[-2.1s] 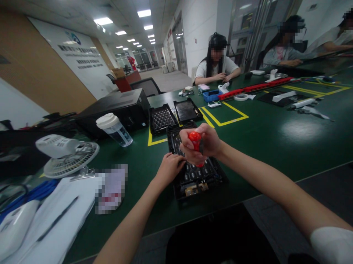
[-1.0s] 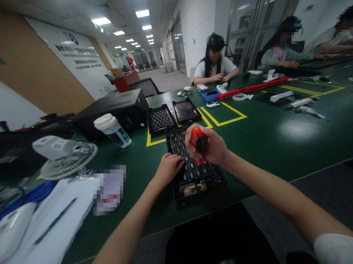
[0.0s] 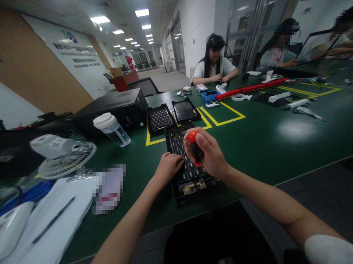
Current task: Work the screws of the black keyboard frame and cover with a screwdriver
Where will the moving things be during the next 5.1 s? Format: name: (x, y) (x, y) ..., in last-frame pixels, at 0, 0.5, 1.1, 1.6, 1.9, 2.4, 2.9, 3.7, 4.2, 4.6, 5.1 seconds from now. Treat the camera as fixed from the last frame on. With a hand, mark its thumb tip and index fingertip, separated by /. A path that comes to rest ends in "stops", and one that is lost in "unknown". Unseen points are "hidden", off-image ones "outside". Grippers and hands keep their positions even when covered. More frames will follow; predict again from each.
red and black screwdriver: (195, 150) (196, 153) (195, 150) (199, 149) (200, 147) (200, 146) (199, 143) (197, 144) (202, 146) (202, 147) (196, 149)
right hand: (197, 134)/(188, 140) (195, 140)/(189, 141) (187, 143)/(193, 141) (188, 141)/(199, 138) (189, 139)/(202, 135) (192, 142)/(197, 129) (204, 124)/(192, 128) (206, 129)/(190, 130) (211, 130)/(196, 133) (211, 134)/(194, 133) (199, 140)/(187, 134)

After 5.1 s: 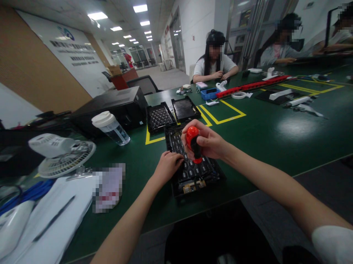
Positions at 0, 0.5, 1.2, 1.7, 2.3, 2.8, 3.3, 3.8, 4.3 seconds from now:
right hand: (199, 139)/(186, 132) (195, 143)/(192, 131) (187, 152)/(194, 136) (185, 147)/(198, 137) (184, 144)/(198, 135) (204, 124)/(188, 127) (196, 129)/(185, 130) (200, 126)/(189, 131) (203, 129)/(191, 129)

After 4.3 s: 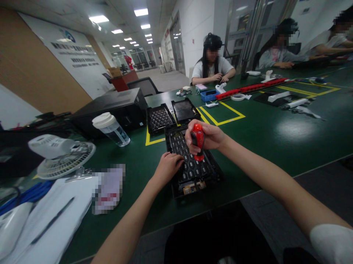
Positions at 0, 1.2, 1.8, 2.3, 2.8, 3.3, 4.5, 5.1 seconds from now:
right hand: (203, 130)/(192, 130) (197, 142)/(190, 136) (195, 146)/(189, 136) (193, 147)/(191, 136) (187, 146)/(192, 135) (189, 139)/(201, 137) (184, 140)/(193, 136) (196, 131)/(195, 129)

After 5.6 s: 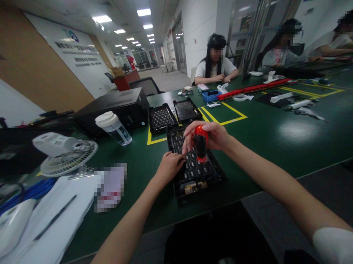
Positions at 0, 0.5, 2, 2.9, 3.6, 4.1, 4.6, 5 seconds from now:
red and black screwdriver: (201, 147) (201, 143) (202, 149) (197, 156) (198, 155) (201, 152) (203, 151) (200, 151)
right hand: (206, 128)/(188, 135) (202, 124)/(202, 129) (201, 133)/(195, 146) (191, 143)/(185, 150) (188, 143)/(186, 144) (189, 143)/(190, 140) (204, 133)/(193, 136) (203, 130)/(188, 137)

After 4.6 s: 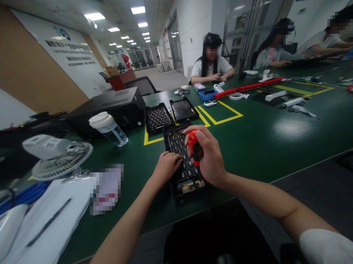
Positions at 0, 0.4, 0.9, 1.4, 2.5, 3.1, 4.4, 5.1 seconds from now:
red and black screwdriver: (195, 150) (193, 149) (194, 143) (192, 142) (192, 145) (192, 150) (193, 153) (195, 154)
right hand: (196, 131)/(186, 134) (195, 128)/(181, 136) (197, 122)/(187, 127) (190, 121)/(184, 126) (190, 129)/(192, 139) (187, 135)/(189, 150) (183, 140)/(182, 150) (183, 140)/(185, 149)

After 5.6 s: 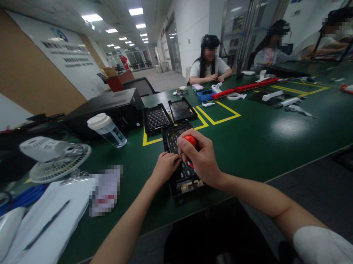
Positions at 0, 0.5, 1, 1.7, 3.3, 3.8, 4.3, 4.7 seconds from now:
right hand: (178, 140)/(181, 147) (178, 139)/(179, 143) (193, 134)/(183, 141) (182, 132)/(174, 143) (189, 137)/(189, 143) (194, 139)/(195, 152) (189, 140)/(189, 154) (181, 136)/(181, 149)

